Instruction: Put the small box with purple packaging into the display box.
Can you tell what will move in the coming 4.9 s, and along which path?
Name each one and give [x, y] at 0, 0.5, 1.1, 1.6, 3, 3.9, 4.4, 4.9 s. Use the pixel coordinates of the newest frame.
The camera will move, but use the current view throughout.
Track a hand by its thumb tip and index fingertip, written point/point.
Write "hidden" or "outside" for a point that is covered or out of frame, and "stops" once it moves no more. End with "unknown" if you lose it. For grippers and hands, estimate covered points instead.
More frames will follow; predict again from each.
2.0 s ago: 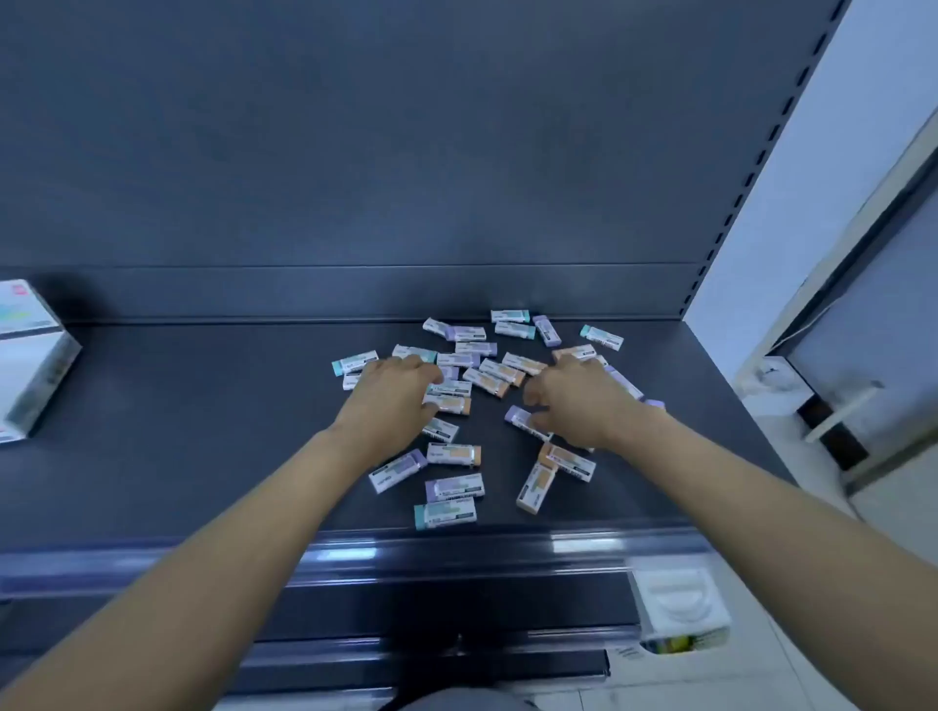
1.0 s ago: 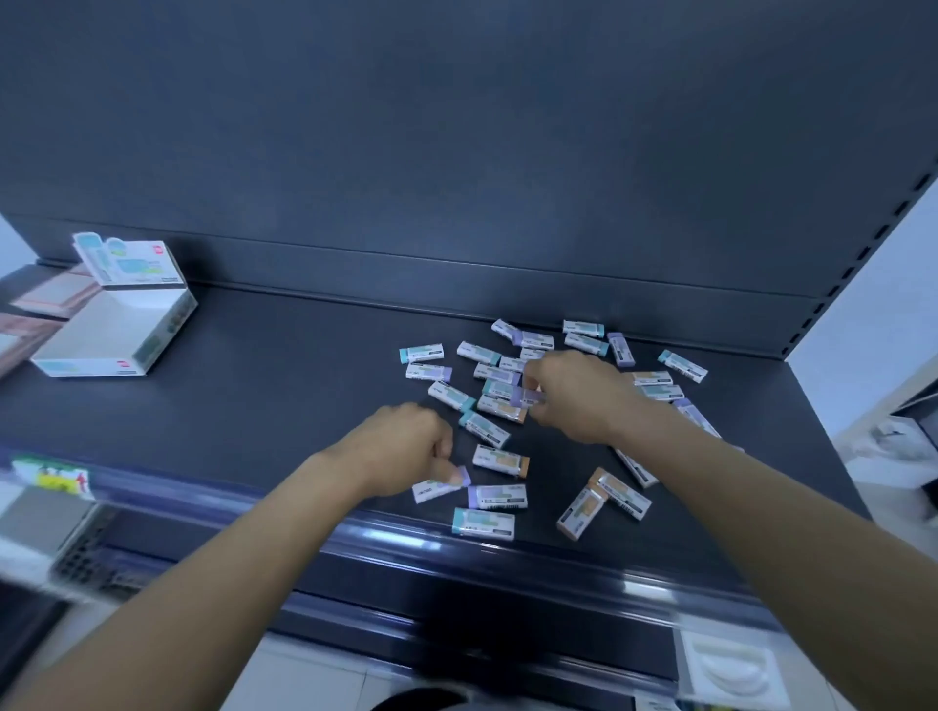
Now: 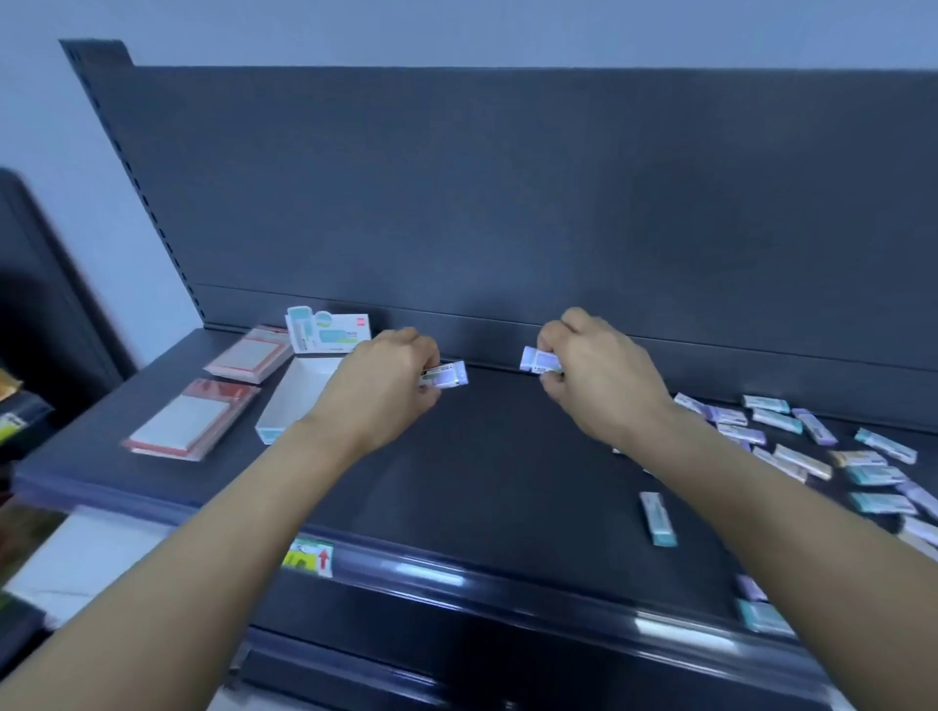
small purple and white box: [444, 377] [325, 342] [316, 364] [328, 372] stops
small purple and white box: [539, 361] [412, 323] [349, 343] [344, 362] [357, 368] stops
small purple and white box: [631, 447] [631, 447] [631, 447] [631, 447] [631, 447] [631, 447] [646, 446] [644, 426]
left hand: [436, 374]/[428, 367] [317, 336]/[304, 336] [306, 359]/[305, 353] [307, 363]/[316, 364] [495, 328]/[507, 322] [642, 432]/[638, 426] [630, 432]/[626, 431] [633, 421]/[627, 416]
right hand: [551, 357]/[548, 344] [427, 316]/[420, 305] [362, 337]/[357, 329] [354, 359]/[350, 356] [599, 402]/[591, 373] [800, 441]/[783, 425] [753, 434]/[737, 418] [704, 443]/[695, 438]

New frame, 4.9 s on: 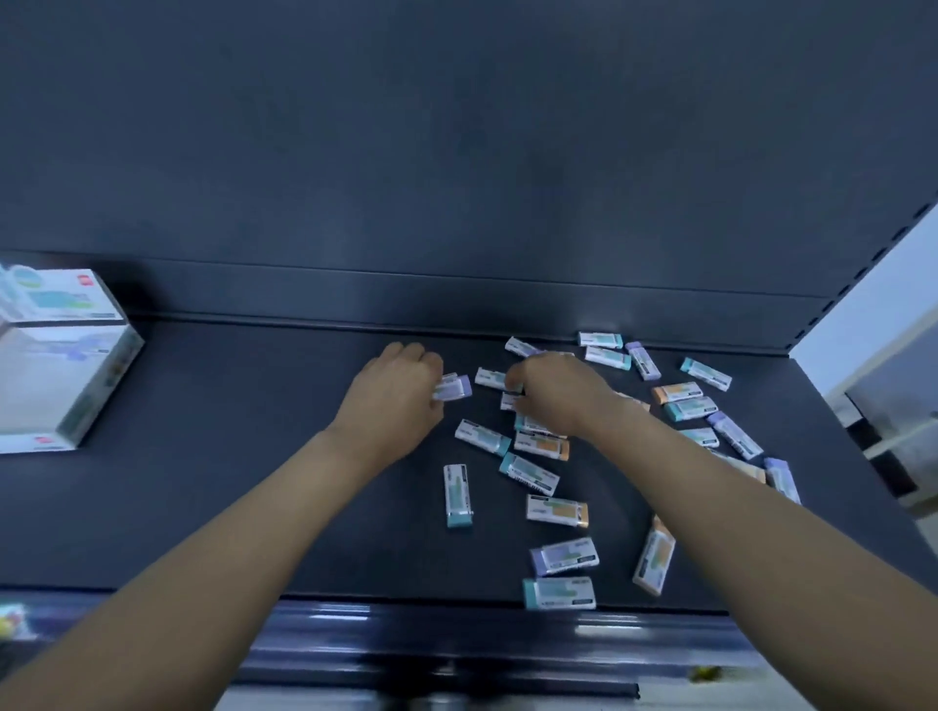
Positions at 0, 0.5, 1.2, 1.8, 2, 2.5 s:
small purple and white box: [451, 388] [447, 398] [378, 367] [58, 346] [63, 356] [103, 372]
small purple and white box: [511, 402] [528, 417] [449, 346] [35, 283] [2, 305] [13, 338]
left hand: [433, 386]/[431, 378] [438, 405]/[429, 392] [364, 377]/[361, 360] outside outside [4, 351]/[29, 343]
right hand: [525, 396]/[519, 390] [547, 410]/[496, 402] [460, 343]/[449, 329] [73, 272]/[65, 254] [46, 300]/[40, 286] [51, 331]/[51, 322]

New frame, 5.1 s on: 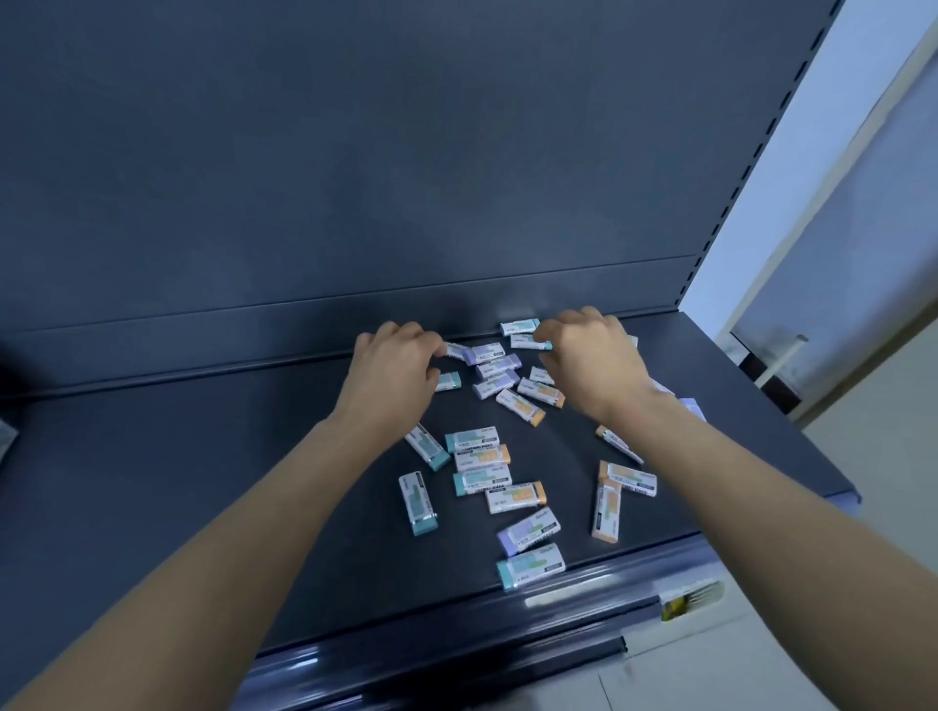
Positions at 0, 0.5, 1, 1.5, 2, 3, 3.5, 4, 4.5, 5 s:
small purple and white box: [456, 352] [458, 351] [451, 359] [431, 358] [304, 335] outside outside outside outside outside
small purple and white box: [487, 352] [487, 352] [475, 356] [471, 346] [374, 300] outside outside outside outside outside
left hand: [433, 359]/[440, 342] [443, 354]/[449, 343] [442, 359]/[432, 353] [420, 364]/[410, 349] [283, 343]/[289, 334] outside outside outside outside [265, 439]/[298, 418]
right hand: [558, 347]/[546, 334] [553, 325]/[538, 322] [502, 351]/[486, 350] [496, 338]/[479, 339] [399, 295]/[388, 293] outside outside outside outside [467, 412]/[464, 377]

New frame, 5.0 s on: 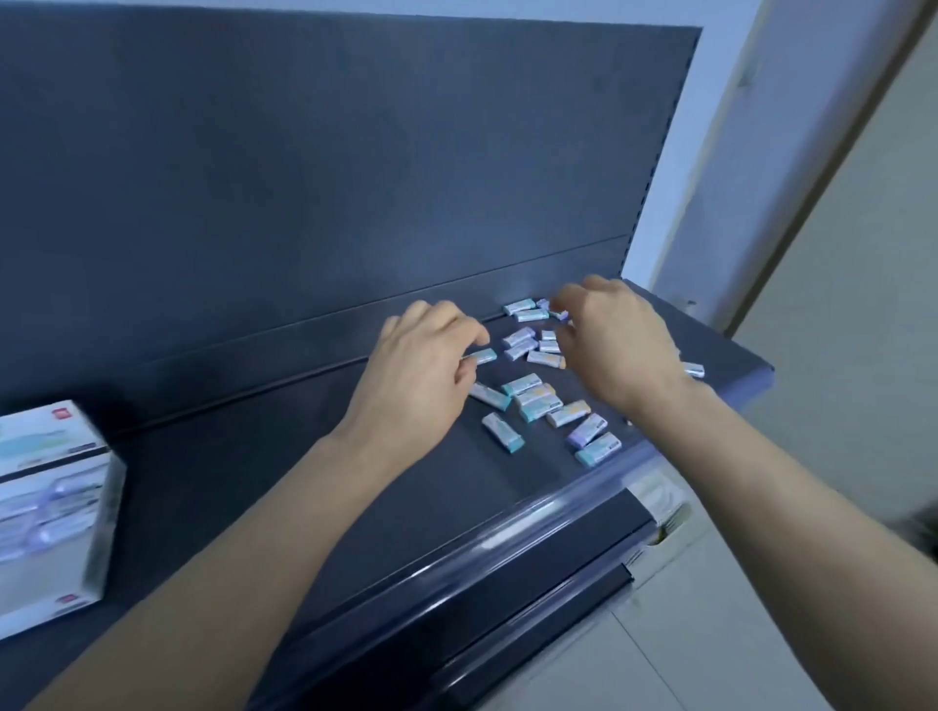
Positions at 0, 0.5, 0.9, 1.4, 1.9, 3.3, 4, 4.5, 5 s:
small purple and white box: [588, 430] [588, 430] [581, 434] [586, 377] [604, 301] [77, 427] [25, 547] [35, 550] [35, 550]
small purple and white box: [522, 349] [522, 349] [522, 349] [522, 349] [531, 340] outside outside stops
left hand: [466, 353]/[481, 337] [549, 370]/[553, 360] [537, 374]/[542, 367] [514, 346]/[516, 340] [532, 335]/[510, 345] outside outside outside [247, 333]/[261, 312]
right hand: [578, 317]/[562, 302] [628, 362]/[607, 367] [601, 423]/[582, 425] [592, 371]/[580, 366] [607, 297]/[605, 296] [101, 413]/[86, 420] [52, 520]/[51, 526] [69, 473]/[45, 487] [326, 328]/[309, 312]

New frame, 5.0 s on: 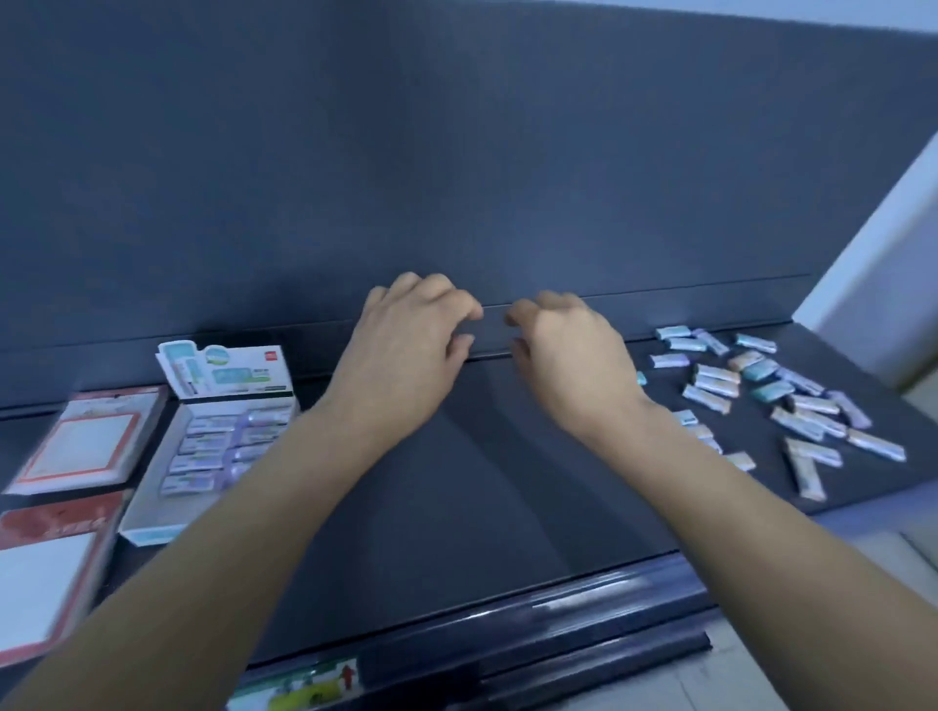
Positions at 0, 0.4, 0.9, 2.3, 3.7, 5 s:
small purple and white box: [670, 361] [670, 361] [670, 361] [787, 360] [146, 636] [187, 498]
small purple and white box: [799, 381] [799, 381] [799, 381] [811, 346] [306, 471] [224, 477]
left hand: [467, 322]/[478, 303] [797, 347]/[799, 331] [726, 346]/[723, 335] [789, 361]/[776, 352] [131, 648]/[114, 614] [191, 494]/[198, 472]
right hand: [527, 328]/[510, 308] [895, 342]/[875, 331] [908, 331]/[880, 317] [812, 345]/[811, 347] [343, 456]/[295, 443] [256, 452]/[247, 449]

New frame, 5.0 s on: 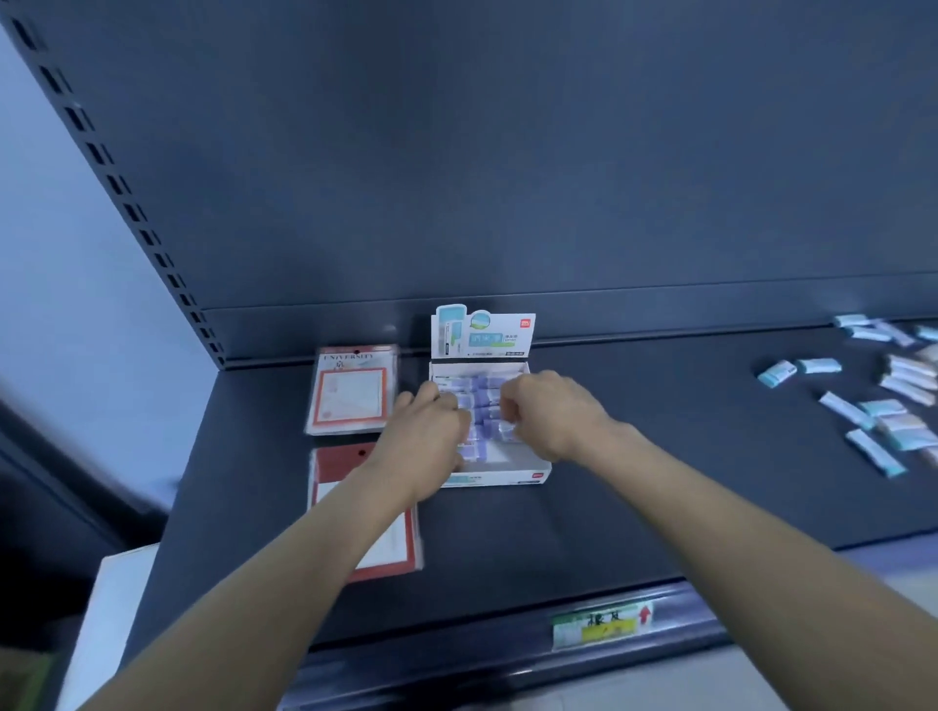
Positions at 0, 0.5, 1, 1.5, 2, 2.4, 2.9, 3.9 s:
small purple and white box: [893, 333] [893, 333] [893, 333] [893, 333] [893, 333] [893, 333] [893, 333] outside
left hand: [463, 447]/[460, 428] [466, 388]/[475, 384] [886, 342]/[886, 336] outside outside outside [920, 320]/[912, 317] outside
right hand: [531, 413]/[510, 410] [554, 393]/[532, 393] [922, 352]/[888, 335] outside outside outside outside outside

